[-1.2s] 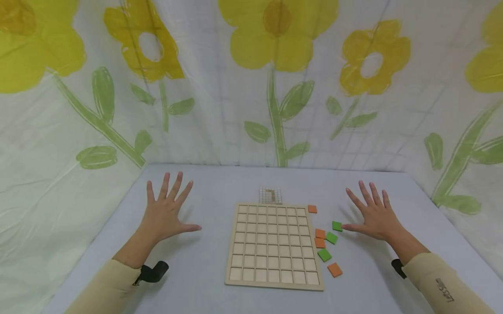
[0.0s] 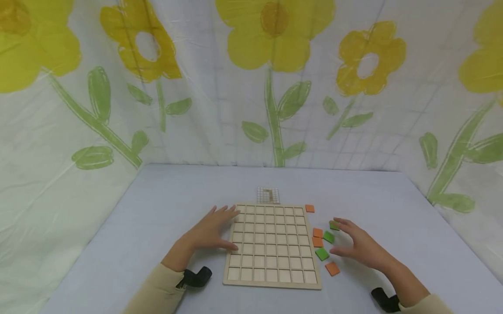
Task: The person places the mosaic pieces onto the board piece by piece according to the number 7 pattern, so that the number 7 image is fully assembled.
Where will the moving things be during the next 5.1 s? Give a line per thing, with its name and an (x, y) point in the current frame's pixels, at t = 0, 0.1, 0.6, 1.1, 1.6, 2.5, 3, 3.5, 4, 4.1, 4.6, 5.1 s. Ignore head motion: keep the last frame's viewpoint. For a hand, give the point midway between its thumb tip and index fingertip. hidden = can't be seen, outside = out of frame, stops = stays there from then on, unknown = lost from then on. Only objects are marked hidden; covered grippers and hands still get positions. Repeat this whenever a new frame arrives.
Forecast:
orange square mosaic tile: (332, 269) (332, 269) (332, 269) (332, 271) (332, 271) (311, 248) (287, 234) (266, 224) (257, 218) stops
right hand: (326, 237) (324, 241) (329, 266) (330, 270) (330, 270) (309, 249) (284, 235) (263, 224) (255, 218) stops

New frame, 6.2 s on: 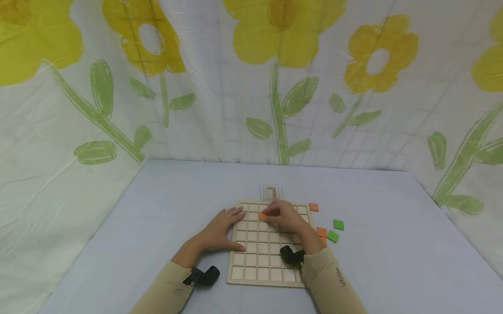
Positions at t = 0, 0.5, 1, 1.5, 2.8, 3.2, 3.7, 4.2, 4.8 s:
green square mosaic tile: (326, 255) (326, 255) (326, 255) (326, 255) (326, 254) (326, 254) (327, 254) (326, 252) (306, 233)
right hand: (260, 216) (263, 211) (283, 216) (302, 228) (323, 253) (324, 254) (325, 255) (324, 252) (305, 234)

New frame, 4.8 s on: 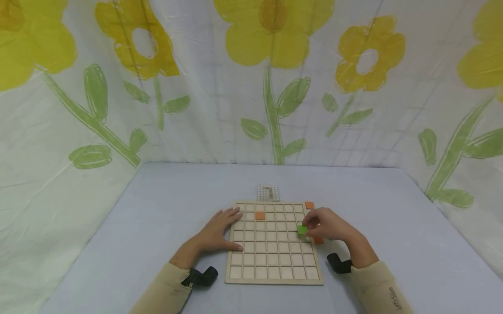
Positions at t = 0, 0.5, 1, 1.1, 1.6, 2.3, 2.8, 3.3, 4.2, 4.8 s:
green square mosaic tile: (302, 230) (287, 221) (273, 216) stops
right hand: (301, 232) (286, 222) (272, 217) (270, 217) (269, 215) (266, 215) (267, 216) (267, 216) (272, 213) (296, 225)

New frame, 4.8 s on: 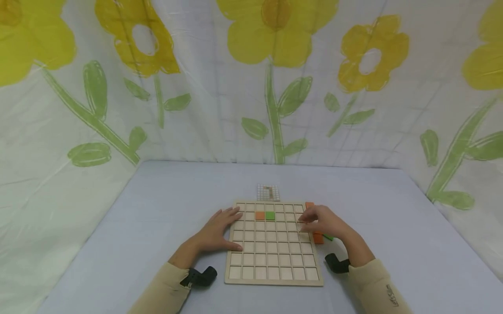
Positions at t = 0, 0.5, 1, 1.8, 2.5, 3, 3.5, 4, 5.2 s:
orange square mosaic tile: (318, 239) (318, 239) (318, 239) (319, 237) (308, 229) (297, 223) (288, 218) (281, 216) (280, 215)
right hand: (296, 226) (311, 237) (315, 241) (317, 239) (306, 231) (294, 225) (286, 219) (278, 216) (278, 216)

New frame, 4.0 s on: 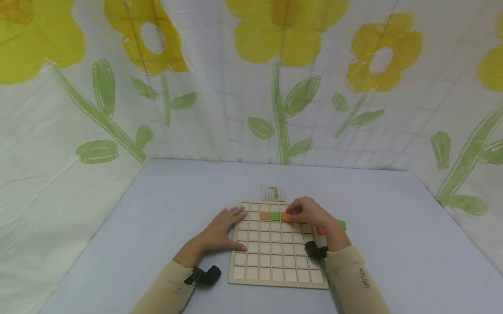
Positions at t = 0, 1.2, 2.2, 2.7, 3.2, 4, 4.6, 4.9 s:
right hand: (283, 217) (283, 217) (296, 215) (311, 223) (319, 231) (333, 239) stops

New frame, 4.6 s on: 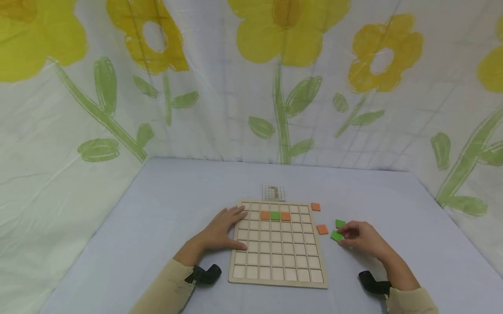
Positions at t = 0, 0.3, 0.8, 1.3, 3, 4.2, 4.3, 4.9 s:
green square mosaic tile: (336, 236) (336, 235) (325, 228) (311, 220) (287, 224) stops
right hand: (335, 240) (334, 238) (324, 230) (310, 222) (285, 225) (284, 226) (284, 226) (292, 224)

